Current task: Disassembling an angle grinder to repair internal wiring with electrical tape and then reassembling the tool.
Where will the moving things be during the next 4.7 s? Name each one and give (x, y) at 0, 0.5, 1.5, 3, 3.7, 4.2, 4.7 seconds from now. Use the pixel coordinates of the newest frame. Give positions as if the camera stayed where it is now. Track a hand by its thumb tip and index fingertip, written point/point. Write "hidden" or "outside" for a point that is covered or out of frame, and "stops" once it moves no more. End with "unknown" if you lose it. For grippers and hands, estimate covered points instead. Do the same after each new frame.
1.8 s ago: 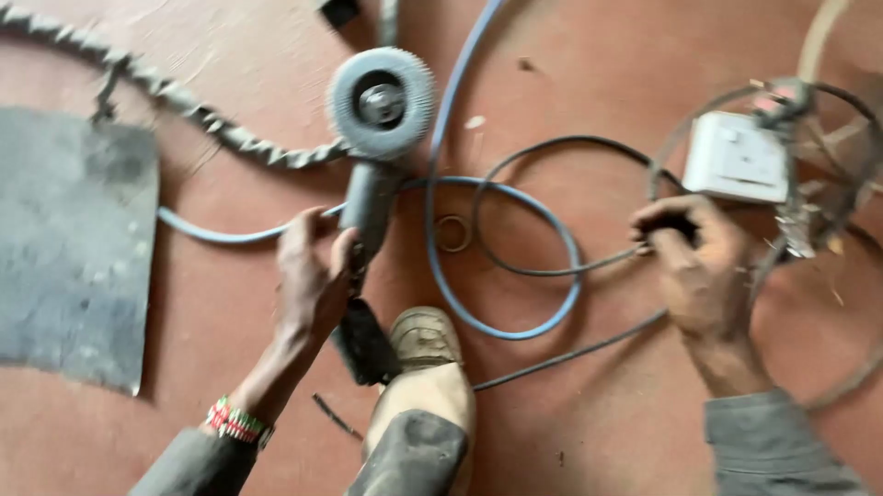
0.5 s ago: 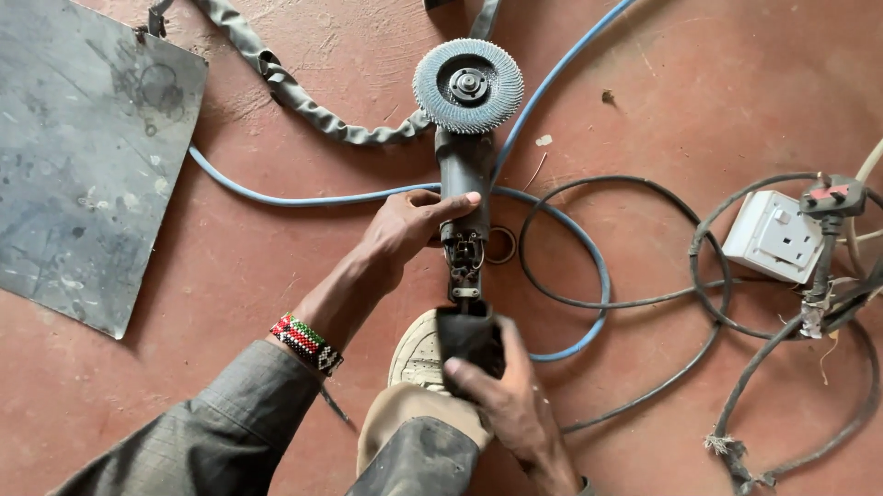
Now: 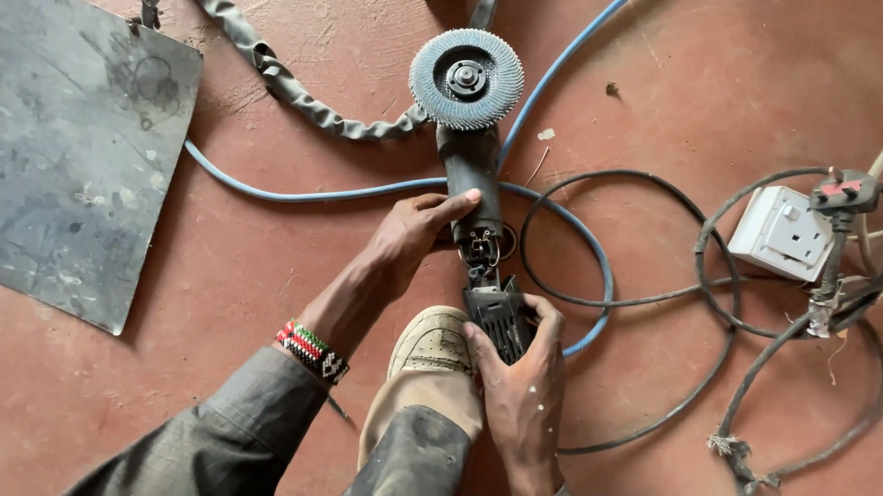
grey angle grinder with flap disc: (469, 165) (474, 161) (468, 149) (492, 147) (495, 146) (497, 130) (483, 127)
black vented grinder rear cover: (498, 322) (496, 320) (510, 290) (539, 382) (562, 322) (550, 282) (498, 276)
black grinder power cord: (655, 424) (655, 424) (633, 399) (672, 382) stops
left hand: (469, 200)/(480, 213) (463, 196)/(467, 212) (482, 256)/(496, 254) (517, 164)/(526, 179) (515, 167)/(517, 177) (524, 140)/(533, 163) (494, 154)/(505, 171)
right hand: (467, 331)/(520, 304) (515, 313)/(479, 305) (517, 369)/(490, 362) (545, 423)/(570, 380) (597, 329)/(562, 309) (585, 297)/(560, 275) (508, 310)/(529, 285)

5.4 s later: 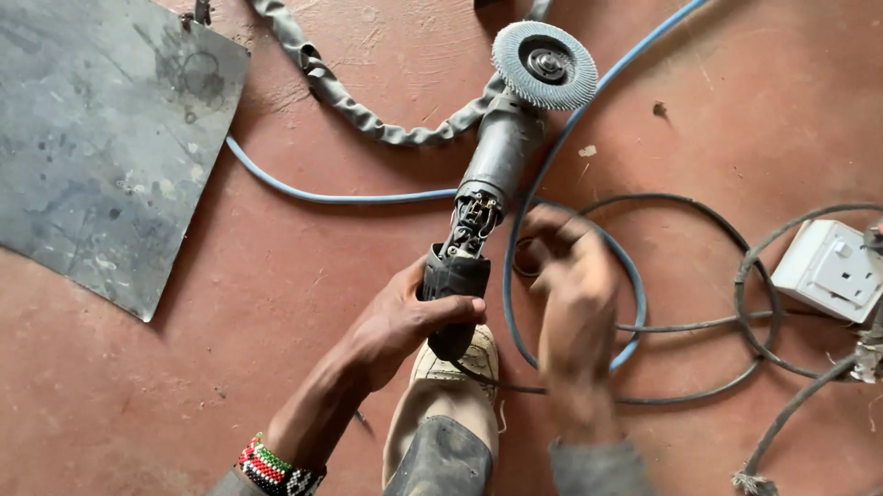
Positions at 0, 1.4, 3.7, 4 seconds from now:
grey angle grinder with flap disc: (505, 145) (857, 408) hidden (804, 399)
black vented grinder rear cover: (453, 296) (540, 337) (578, 311) (563, 302)
left hand: (495, 312)/(479, 285) (526, 370)/(557, 279) (548, 364)/(588, 267) (565, 358)/(578, 260)
right hand: (531, 268)/(520, 224) outside unknown

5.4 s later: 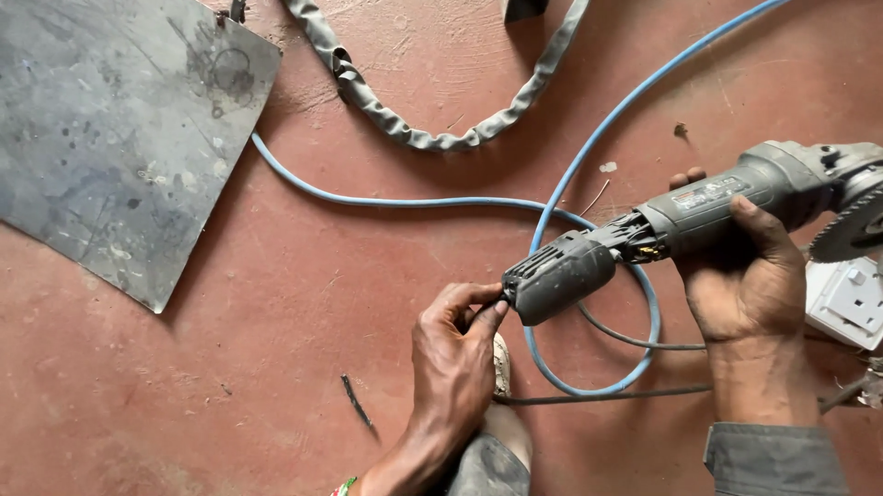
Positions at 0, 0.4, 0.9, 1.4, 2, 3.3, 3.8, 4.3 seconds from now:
grey angle grinder with flap disc: (731, 204) (746, 247) (753, 249) (681, 232) (666, 237) (665, 258) (664, 259) (654, 254)
black vented grinder rear cover: (559, 278) (553, 299) (586, 302) (568, 279) (556, 280) (539, 291) stops
black grinder power cord: (593, 397) (585, 415) (548, 395) (544, 389) (530, 387) (637, 394) (523, 400) (526, 399)
left hand: (500, 309)/(511, 292) (482, 333)/(499, 304) (513, 334)/(527, 306) (512, 320)/(528, 297) (517, 335)/(521, 325) (496, 313)/(498, 316) (494, 320)/(504, 303) (499, 323)/(514, 311)
right hand: (740, 211)/(739, 166) (768, 270)/(756, 206) (777, 266)/(759, 209) (676, 266)/(651, 238) (586, 273)/(552, 264) (552, 293)/(544, 275) (564, 285)/(545, 281) (558, 282)/(541, 279)

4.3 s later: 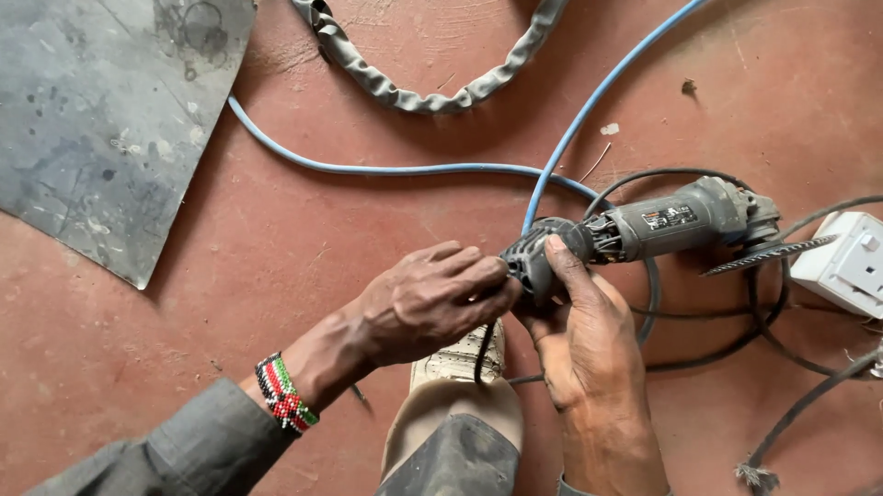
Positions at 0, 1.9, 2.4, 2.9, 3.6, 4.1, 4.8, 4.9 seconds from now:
grey angle grinder with flap disc: (676, 223) hidden hidden (882, 395) outside (865, 359) (734, 293) (736, 293)
black vented grinder rear cover: (545, 259) (552, 336) (535, 296) (527, 280) (504, 270) (504, 270) (533, 299) (532, 299)
black grinder power cord: (524, 380) (666, 314) (666, 314) (613, 323) (615, 348) (627, 349) (597, 324) (597, 319)
left hand: (497, 299)/(513, 286) (513, 362)/(530, 285) (509, 349)/(521, 266) (566, 318)/(583, 293) (592, 326)/(657, 275) (624, 332)/(632, 317) (552, 279)/(561, 273) (546, 276)/(560, 273)

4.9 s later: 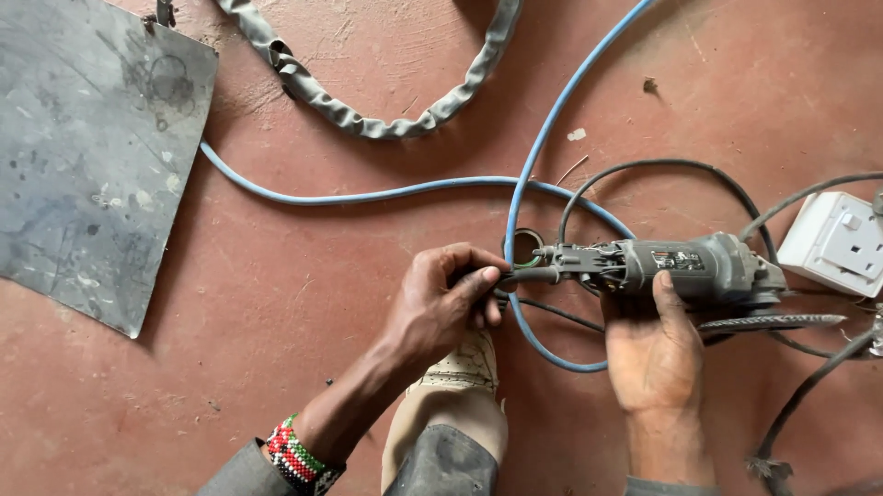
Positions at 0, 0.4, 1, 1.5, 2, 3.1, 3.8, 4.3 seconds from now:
grey angle grinder with flap disc: (683, 269) (661, 271) stops
black grinder power cord: (552, 311) (495, 284) (491, 276) (489, 270) (490, 273) (487, 264) (492, 265) (493, 269)
left hand: (497, 276)/(510, 271) (468, 290)/(502, 275) (494, 287)/(493, 268) (489, 281)/(487, 254) (481, 281)/(493, 266) (480, 271)/(490, 261) (490, 271)/(493, 263) (474, 273)/(478, 281)
right hand: (662, 282)/(657, 259) (524, 297)/(513, 267) (493, 277)/(493, 275) (495, 271)/(482, 260) (490, 280)/(502, 269) (498, 265)/(487, 256) (497, 259)/(493, 254) (494, 268)/(479, 263)

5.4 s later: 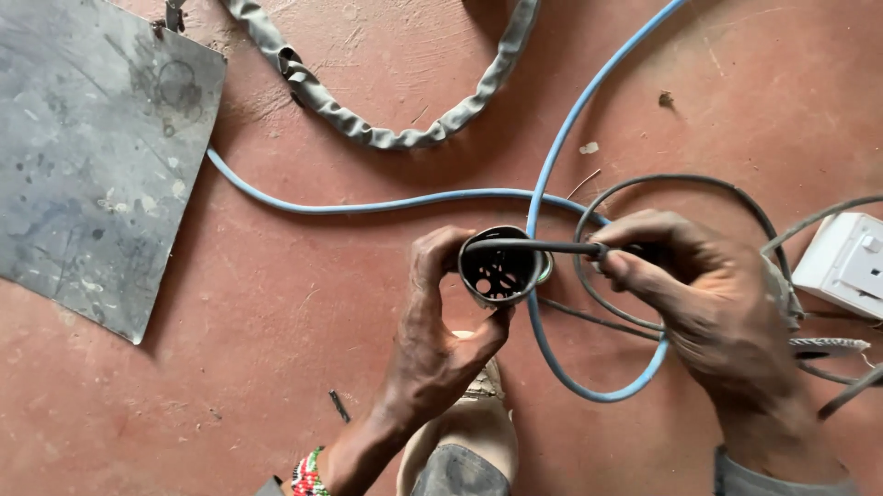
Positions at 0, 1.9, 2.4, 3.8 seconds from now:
grey angle grinder with flap disc: (745, 282) (745, 282) (745, 282) (541, 355)
black vented grinder rear cover: (498, 266) outside outside (302, 239)
black grinder power cord: (552, 247) hidden (469, 278) (461, 256)
right hand: (610, 265)/(599, 246) outside outside/(596, 479) (466, 365)/(453, 271)

